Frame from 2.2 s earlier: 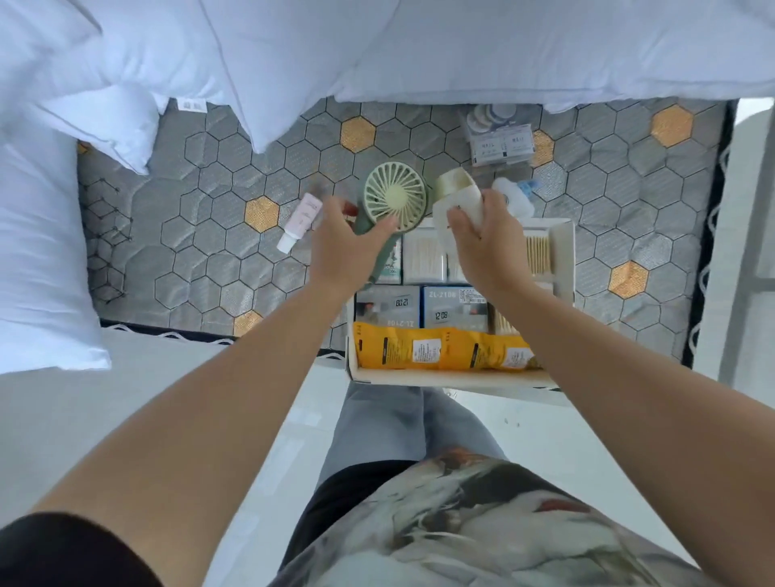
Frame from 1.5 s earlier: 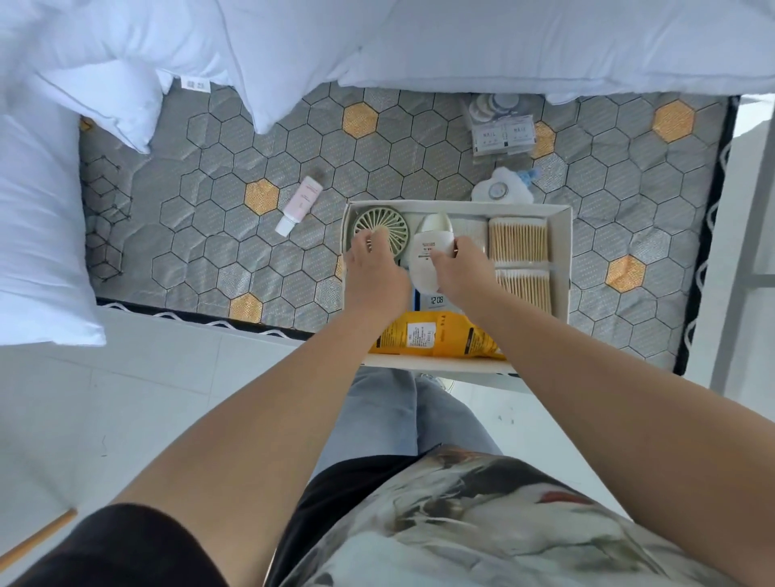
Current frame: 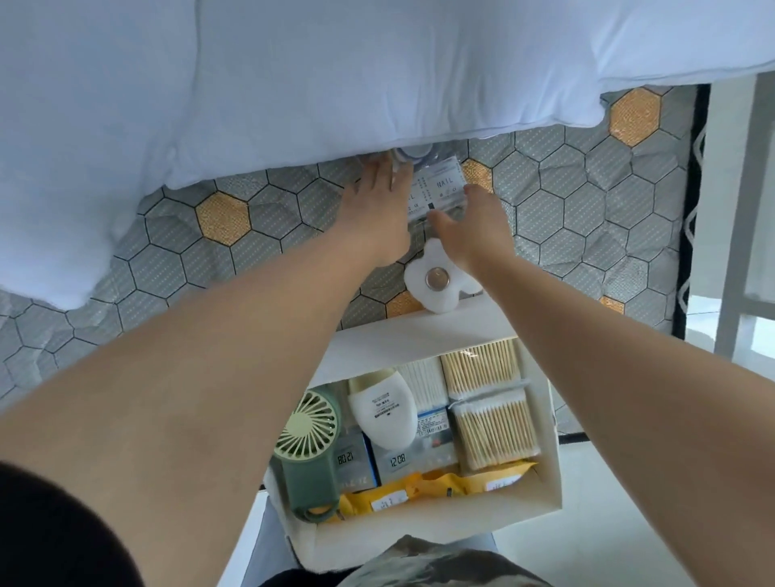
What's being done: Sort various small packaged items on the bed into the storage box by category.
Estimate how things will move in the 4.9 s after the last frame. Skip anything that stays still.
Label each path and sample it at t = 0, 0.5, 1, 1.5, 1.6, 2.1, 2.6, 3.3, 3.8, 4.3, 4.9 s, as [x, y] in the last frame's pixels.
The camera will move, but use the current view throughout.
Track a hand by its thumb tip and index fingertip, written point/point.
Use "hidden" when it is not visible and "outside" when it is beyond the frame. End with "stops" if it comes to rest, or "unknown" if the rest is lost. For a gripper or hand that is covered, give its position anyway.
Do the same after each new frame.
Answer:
clear packet with white labels and round case: [430, 182] [416, 218] [464, 290] [472, 401] [473, 401] [461, 391] [459, 383] stops
white and blue plush toy: [440, 278] [440, 278] [440, 278] [440, 278] [440, 278] [440, 278] [441, 288] [416, 270] [466, 263] [436, 450] [420, 463]
left hand: [402, 226]/[401, 154] [401, 225]/[373, 192] [451, 291]/[408, 280] [458, 438]/[427, 380] [449, 442]/[424, 381] [433, 421]/[442, 361] [439, 422]/[428, 395] [455, 388]/[419, 317] [449, 383]/[414, 317] [382, 451]/[373, 381] [273, 474]/[240, 436]
right hand: [432, 206]/[454, 191] [428, 217]/[432, 210] [487, 270]/[506, 257] [485, 358]/[490, 351] [484, 357]/[494, 348] [473, 388]/[485, 342] [474, 317]/[461, 286] [435, 289]/[409, 244] [448, 303]/[469, 267] [429, 485]/[445, 456] [322, 466]/[308, 432]

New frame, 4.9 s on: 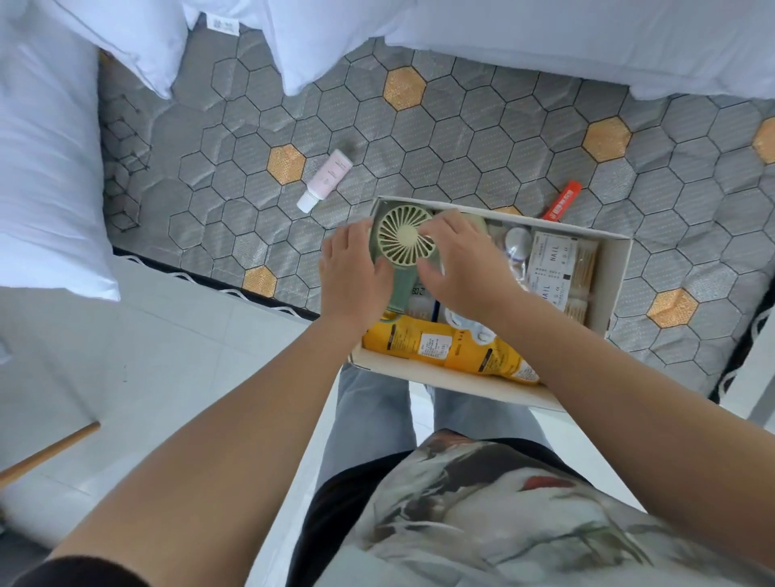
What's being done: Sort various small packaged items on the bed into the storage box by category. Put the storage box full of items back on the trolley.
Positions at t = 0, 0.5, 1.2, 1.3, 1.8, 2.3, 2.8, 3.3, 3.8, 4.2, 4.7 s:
green handheld fan: [401, 251] [401, 251] [401, 251] [401, 251] [401, 251] [401, 251] [401, 251] [401, 251] [401, 251] [403, 256] [453, 341]
white oval bottle with beige cap: [469, 251] [469, 251] [469, 251] [469, 251] [469, 251] [469, 251] [469, 251] [469, 251] [469, 251] [468, 255] [516, 358]
clear packet with white labels and round case: [542, 264] [542, 264] [542, 264] [542, 264] [542, 264] [542, 264] [542, 264] [542, 264] [542, 264] [542, 275] [579, 405]
white and blue plush toy: [470, 324] [470, 324] [470, 324] [470, 324] [470, 324] [470, 324] [470, 324] [470, 324] [470, 324] [487, 311] [517, 418]
small pink bottle with white cap: [325, 180] [325, 180] [393, 156] [411, 149] [511, 175] [506, 170] [478, 204] [434, 293] [438, 307] [437, 310] [464, 394]
slim red packaged item: [562, 202] [562, 202] [562, 202] [562, 202] [561, 205] [592, 168] [583, 228] [532, 314] [532, 317] [531, 322] [554, 432]
white cardboard storage box: [487, 303] [487, 303] [487, 303] [487, 303] [487, 303] [487, 303] [487, 303] [487, 303] [474, 295] [477, 301] [506, 404]
left hand: [380, 253]/[369, 218] [307, 217]/[292, 192] [390, 171]/[383, 156] [412, 166]/[403, 154] [516, 191]/[500, 173] [512, 186]/[493, 171] [487, 233]/[475, 208] [441, 309]/[428, 253] [368, 291]/[360, 262] [360, 277]/[359, 276] [398, 337]/[397, 345]
right hand: [424, 254]/[422, 231] [333, 207]/[335, 195] [404, 168]/[405, 158] [456, 166]/[459, 155] [562, 194]/[570, 206] [591, 159]/[591, 161] [568, 228]/[575, 233] [515, 305]/[525, 310] [583, 341]/[604, 319] [608, 361]/[595, 367] [612, 503]/[601, 504]

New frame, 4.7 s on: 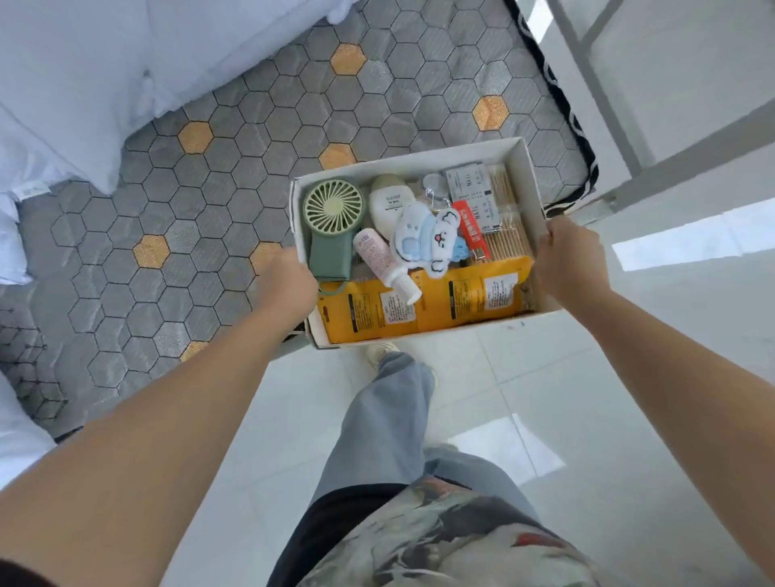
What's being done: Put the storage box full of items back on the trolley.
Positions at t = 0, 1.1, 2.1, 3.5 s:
green handheld fan: [332, 225] outside hidden outside
white oval bottle with beige cap: [391, 203] outside hidden hidden
clear packet with white labels and round case: [465, 195] outside hidden hidden
white and blue plush toy: [427, 237] outside hidden hidden
small pink bottle with white cap: [386, 265] outside hidden outside
slim red packaged item: [470, 229] outside hidden hidden
white cardboard storage box: [421, 244] outside hidden outside
left hand: [295, 263]/[304, 274] outside unknown
right hand: [559, 238]/[552, 245] outside unknown

